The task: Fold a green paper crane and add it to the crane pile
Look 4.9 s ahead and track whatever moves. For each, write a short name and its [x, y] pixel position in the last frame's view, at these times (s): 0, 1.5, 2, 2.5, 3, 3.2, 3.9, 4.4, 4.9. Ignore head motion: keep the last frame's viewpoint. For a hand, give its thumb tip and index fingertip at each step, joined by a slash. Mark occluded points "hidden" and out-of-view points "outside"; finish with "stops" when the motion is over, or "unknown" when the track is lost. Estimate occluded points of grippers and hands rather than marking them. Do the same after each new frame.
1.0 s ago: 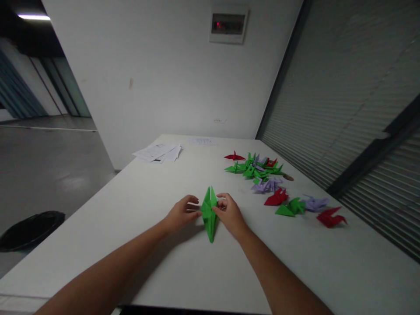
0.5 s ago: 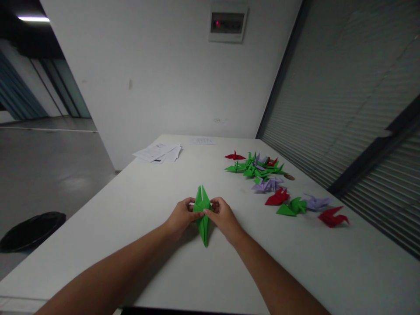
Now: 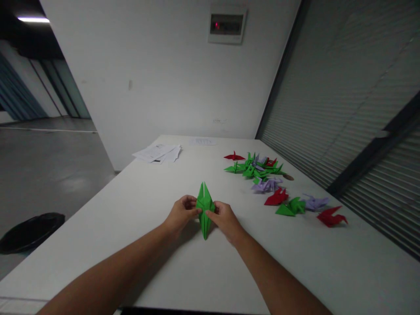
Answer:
green origami paper crane: [205, 209] [205, 214] [208, 220] [208, 221] stops
left hand: [203, 210]/[196, 202] [205, 213]/[201, 204] [194, 218]/[206, 214] [198, 219]/[207, 218] [203, 220]/[205, 217] [205, 224]/[206, 228] [196, 253]/[207, 243] [194, 254]/[204, 245] [194, 255]/[204, 247]

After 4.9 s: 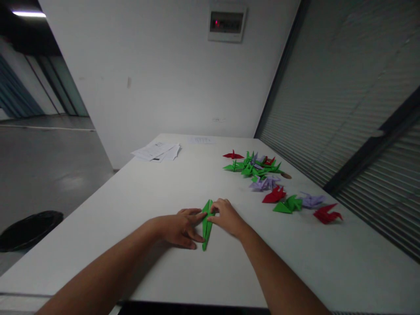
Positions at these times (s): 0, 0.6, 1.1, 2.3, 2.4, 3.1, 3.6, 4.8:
left hand: [192, 252]/[202, 244] [196, 250]/[209, 227] [198, 258]/[212, 239] [197, 232]/[207, 224] [200, 231]/[206, 226] [197, 221]/[199, 217] [199, 222]/[201, 226] [197, 222]/[203, 223]
right hand: [208, 218]/[211, 215] [209, 217]/[212, 213] [206, 218]/[213, 213] [211, 228]/[208, 229] [208, 231]/[207, 229] [207, 221]/[207, 219] [206, 220]/[203, 221] [209, 222]/[207, 224]

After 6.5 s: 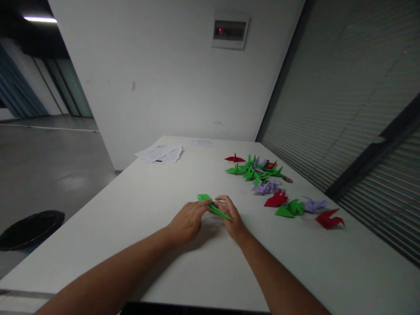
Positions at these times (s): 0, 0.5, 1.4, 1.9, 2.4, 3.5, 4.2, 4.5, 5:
green origami paper crane: [213, 207] [214, 214] [205, 210] [204, 205] stops
left hand: [199, 219]/[211, 209] [200, 223]/[213, 218] [207, 212]/[203, 212] [203, 210]/[198, 208] [206, 211]/[202, 211] [208, 212]/[201, 214] [208, 212]/[201, 215] [207, 212]/[202, 214] [206, 211]/[203, 212]
right hand: [219, 205]/[216, 202] [211, 210]/[214, 200] [205, 213]/[207, 209] [204, 218]/[201, 212] [205, 211]/[205, 212] stops

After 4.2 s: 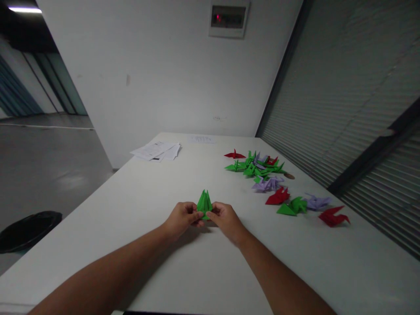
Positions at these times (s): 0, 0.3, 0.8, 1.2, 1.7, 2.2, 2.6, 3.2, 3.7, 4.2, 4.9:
left hand: [206, 213]/[199, 215] [205, 213]/[200, 214] [204, 211]/[201, 212] [203, 209]/[196, 206] [205, 216]/[205, 214] [208, 218]/[205, 217] [207, 218]/[205, 217] [202, 216]/[205, 214] [202, 215]/[203, 214] stops

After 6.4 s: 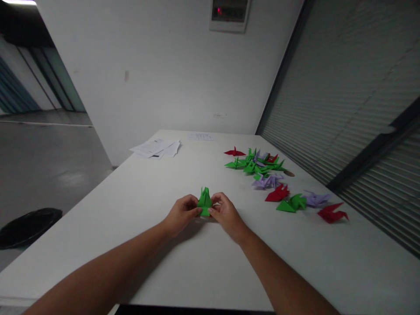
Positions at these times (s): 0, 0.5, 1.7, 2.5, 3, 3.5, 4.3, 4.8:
green origami paper crane: [205, 204] [204, 207] [204, 209] [205, 216] [204, 219] [200, 223] stops
left hand: [204, 210]/[198, 207] [202, 207]/[199, 208] [201, 211]/[201, 208] [207, 214]/[207, 214] [208, 217]/[205, 215] [208, 215]/[207, 217] [208, 216]/[201, 218] [208, 218]/[202, 214]
right hand: [207, 209]/[211, 203] [209, 210]/[207, 210] [208, 210]/[205, 208] [213, 209]/[211, 201] [214, 208]/[211, 211] [208, 212]/[205, 215] [205, 214]/[207, 217] [211, 211]/[212, 216]

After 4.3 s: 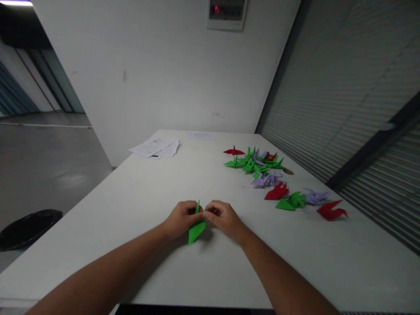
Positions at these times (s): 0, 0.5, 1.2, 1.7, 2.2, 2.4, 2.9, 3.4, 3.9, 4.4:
left hand: [207, 214]/[201, 217] [207, 216]/[202, 213] [205, 221]/[207, 208] [204, 225]/[209, 207] [203, 228]/[210, 207] [201, 228]/[208, 206] [200, 231]/[208, 209] [201, 231]/[208, 209] [198, 233]/[207, 207] [195, 218]/[204, 202]
right hand: [204, 212]/[206, 216] [210, 209]/[211, 214] [212, 210]/[214, 216] [211, 215]/[211, 220] [212, 215]/[213, 219] [216, 207]/[214, 214] [215, 207]/[212, 212] [214, 212]/[205, 211] [215, 215]/[204, 213] [216, 220]/[205, 216]

